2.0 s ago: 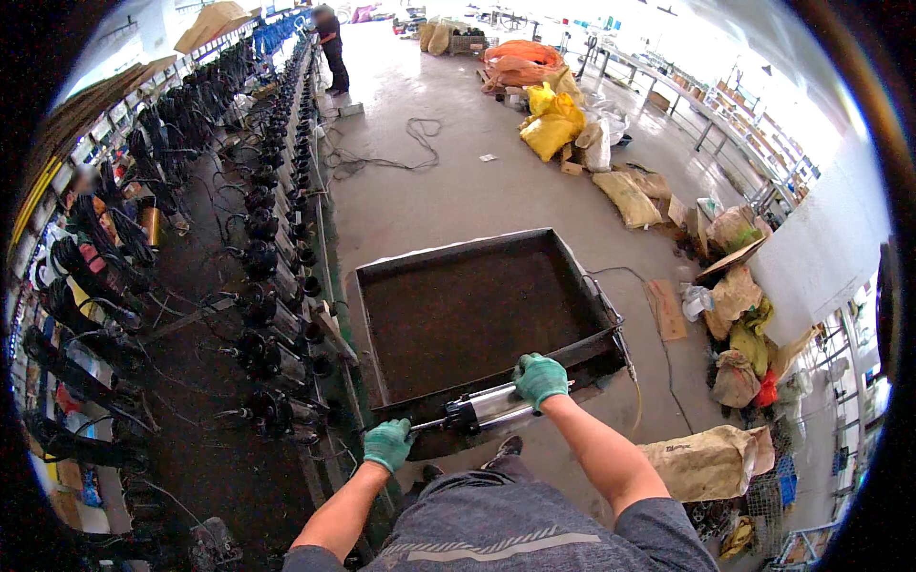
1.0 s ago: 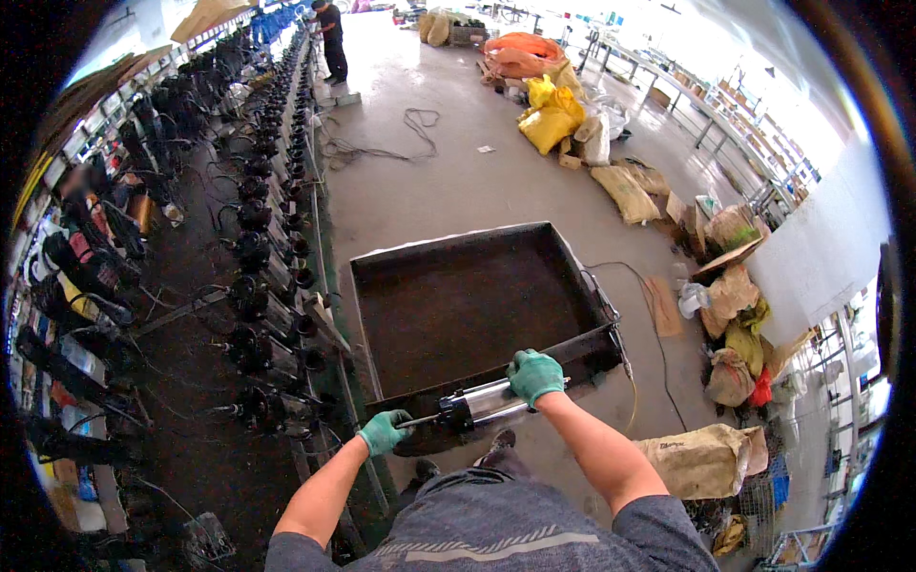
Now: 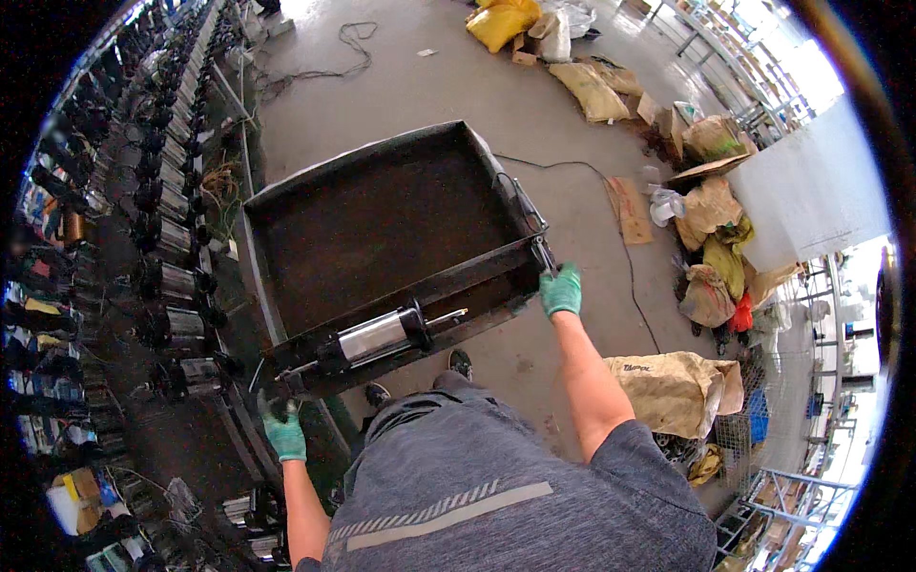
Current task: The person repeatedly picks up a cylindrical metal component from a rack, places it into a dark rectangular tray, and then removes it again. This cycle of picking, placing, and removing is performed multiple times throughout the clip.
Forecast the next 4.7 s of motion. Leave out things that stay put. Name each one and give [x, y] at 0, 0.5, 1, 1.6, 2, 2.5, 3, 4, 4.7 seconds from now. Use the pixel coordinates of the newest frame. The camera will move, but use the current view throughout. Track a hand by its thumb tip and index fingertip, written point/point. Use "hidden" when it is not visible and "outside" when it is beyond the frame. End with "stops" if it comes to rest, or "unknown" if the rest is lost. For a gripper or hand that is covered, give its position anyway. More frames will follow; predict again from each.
steel cylindrical pump motor with black end caps and cable: [375, 337] [375, 337] [375, 337] [384, 340] [387, 341] [388, 338] [377, 342] [377, 342] [393, 331]
metal air nozzle with thin hose: [544, 257] [450, 281] [301, 422] [289, 419] [291, 421] [295, 423] [443, 314] [542, 258] [550, 272]
left hand: [292, 400]/[263, 386] [339, 369]/[317, 343] [262, 379]/[271, 377] [280, 363]/[288, 373] [286, 363]/[297, 373] [280, 363]/[288, 369] [411, 266]/[418, 258] [253, 411]/[243, 404] [273, 402]/[271, 396]
right hand: [542, 272]/[552, 268] [450, 326]/[448, 320] [374, 363]/[366, 346] [394, 310]/[397, 304] [395, 313]/[396, 305] [398, 314]/[398, 302] [452, 341]/[446, 319] [534, 278]/[535, 266] [429, 297]/[427, 294]

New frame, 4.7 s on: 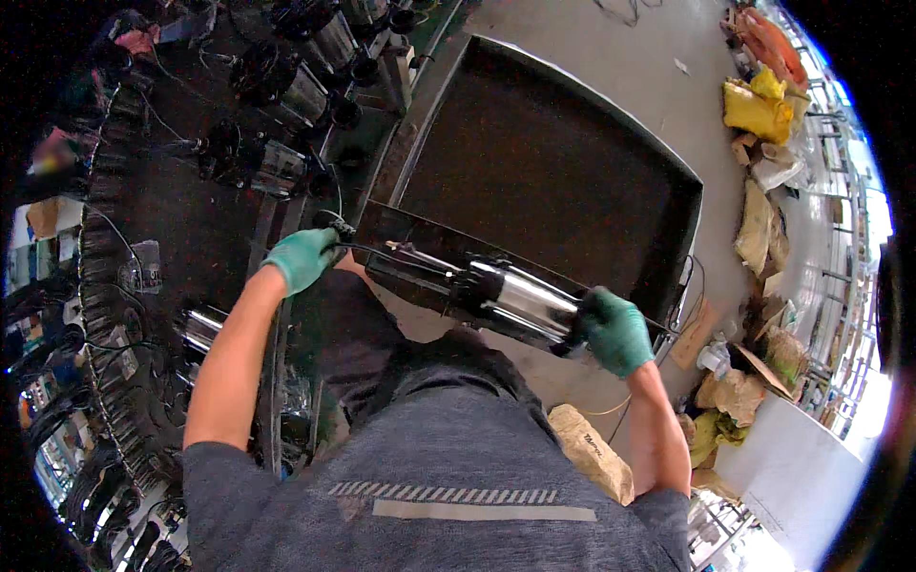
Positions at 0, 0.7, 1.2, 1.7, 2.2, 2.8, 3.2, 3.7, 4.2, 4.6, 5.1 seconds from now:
steel cylindrical pump motor with black end caps and cable: [527, 305] [574, 219] [542, 211] [539, 205] stops
left hand: [334, 254]/[334, 243] [453, 191]/[433, 192] [441, 182]/[427, 194] [434, 182]/[417, 194] [428, 180]/[411, 191] stops
right hand: [589, 317]/[589, 311] [615, 226]/[623, 205] [572, 216]/[587, 197] [642, 270]/[645, 264] [642, 273]/[642, 280] stops

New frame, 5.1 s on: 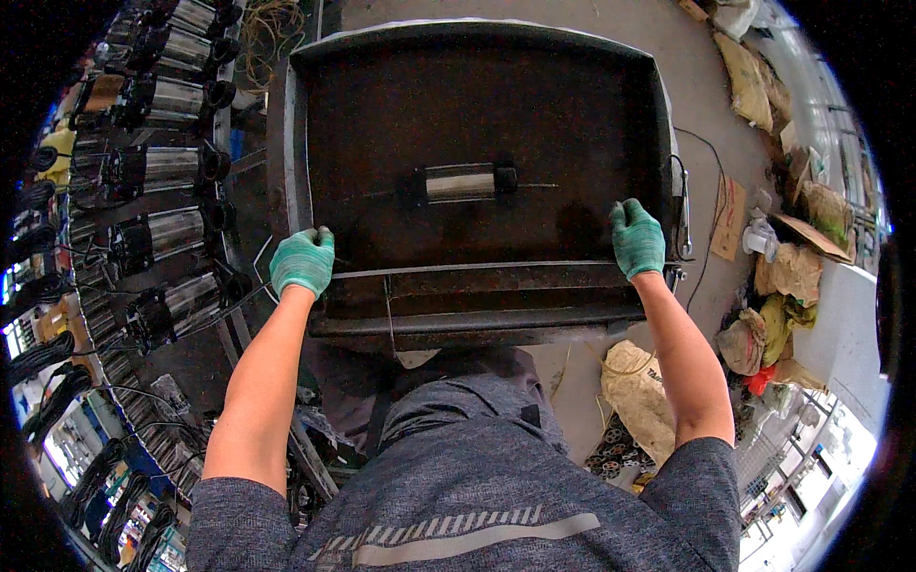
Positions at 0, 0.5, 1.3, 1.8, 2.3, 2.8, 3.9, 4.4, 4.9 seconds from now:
steel cylindrical pump motor with black end caps and cable: [459, 182] [459, 183] [461, 183] [468, 183] [477, 179] [471, 201] [470, 209] [508, 235] [413, 317]
left hand: [324, 227]/[318, 243] [324, 227]/[318, 244] [322, 225]/[316, 239] [409, 198]/[404, 184] [492, 168]/[487, 168] [457, 202]/[443, 200] [447, 206]/[429, 205] [488, 245]/[443, 236] [528, 349]/[494, 332]
right hand: [617, 205]/[623, 210] [617, 204]/[624, 210] [613, 206]/[620, 216] [611, 204]/[615, 211] [610, 202]/[612, 210] [608, 201]/[610, 206] [608, 202]/[610, 208] [566, 274]/[569, 227] [548, 331]/[541, 298]

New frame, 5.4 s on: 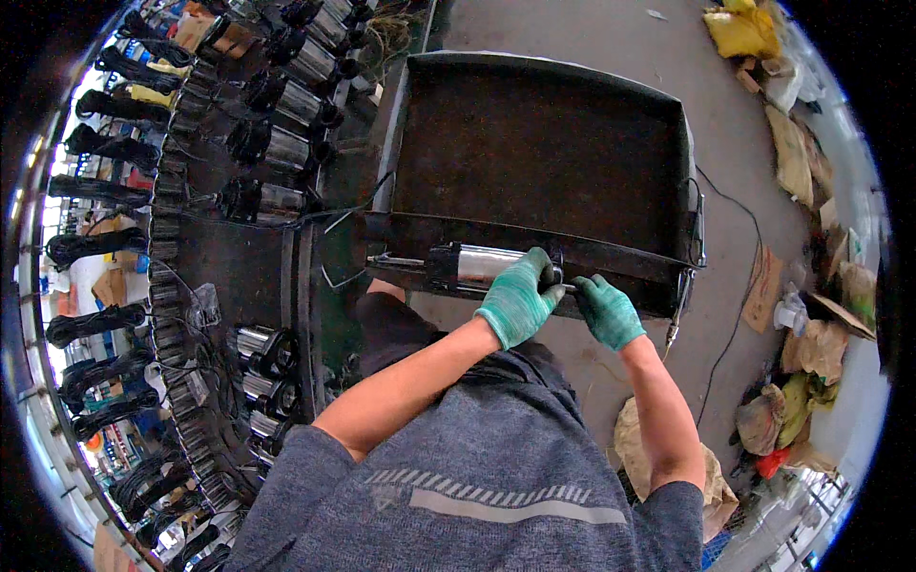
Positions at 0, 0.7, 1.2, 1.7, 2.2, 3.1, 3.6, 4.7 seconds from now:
left hand: [558, 292]/[545, 275] [391, 262]/[396, 252] [398, 246]/[397, 252] [398, 253]/[400, 262] [394, 253]/[399, 256] [394, 261]/[398, 249] [383, 256]/[391, 262] [345, 203]/[336, 208]
right hand: [584, 300]/[578, 282] [534, 275]/[526, 258] [532, 271]/[529, 265] [532, 274]/[529, 267] [529, 272]/[527, 265] [533, 273]/[534, 263] stops

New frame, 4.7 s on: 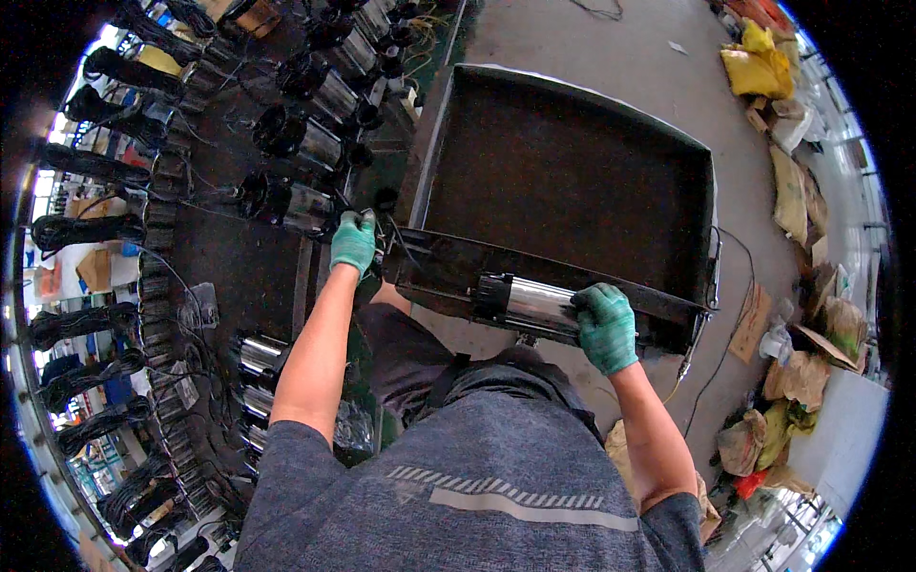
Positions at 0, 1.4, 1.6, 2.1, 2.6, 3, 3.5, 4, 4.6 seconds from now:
left hand: [373, 212]/[359, 215] [490, 324]/[494, 264] [489, 323]/[491, 262] [494, 324]/[493, 264] [499, 323]/[499, 263] [496, 323]/[494, 263] [497, 322]/[496, 264] [501, 325]/[498, 264] [487, 307]/[487, 270]
right hand: [579, 310]/[580, 301] [609, 328]/[612, 314] [619, 321]/[608, 309] [616, 322]/[606, 302] [609, 337]/[611, 330] [607, 326]/[611, 331] [620, 323]/[609, 316] [609, 335]/[603, 309] [630, 306]/[620, 310]

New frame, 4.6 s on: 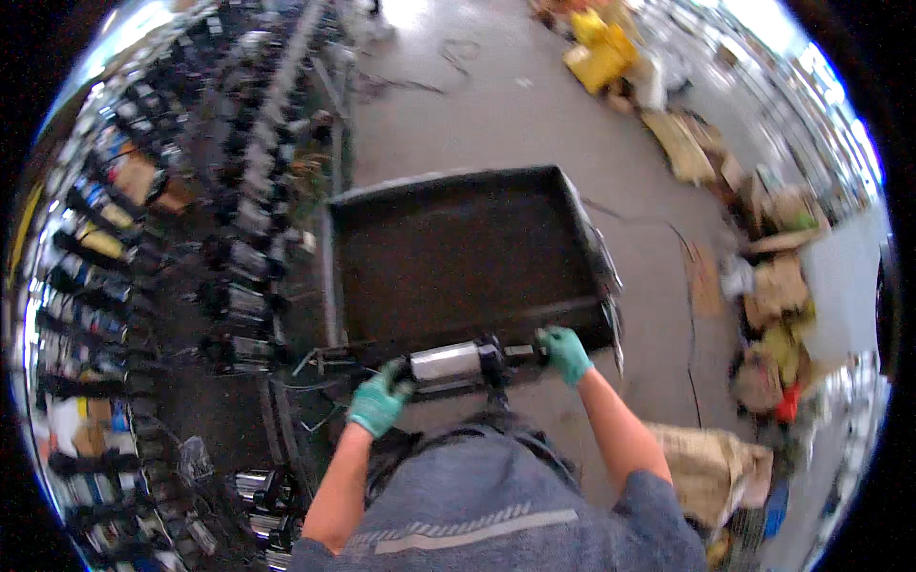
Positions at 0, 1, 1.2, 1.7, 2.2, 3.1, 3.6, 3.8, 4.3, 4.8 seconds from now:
steel cylindrical pump motor with black end caps and cable: [447, 365] [539, 348] [538, 346] [527, 347] [437, 368] [503, 350] [281, 424] [232, 445] [246, 445] [246, 445]
left hand: [405, 388]/[395, 359] [352, 374]/[363, 353] [353, 380]/[366, 357] [358, 393]/[364, 372] [294, 385]/[298, 372] [316, 377]/[319, 360] [159, 448]/[155, 435] [128, 449]/[124, 436] [200, 444]/[193, 438] [204, 341]/[202, 328]
right hand: [535, 333]/[531, 341] [589, 340]/[591, 332] [567, 336]/[569, 327] [559, 329]/[561, 324] [476, 351]/[493, 329] [557, 325]/[547, 309] [362, 387]/[356, 384] [290, 417]/[284, 413] [280, 432]/[273, 422] [412, 376]/[413, 375]

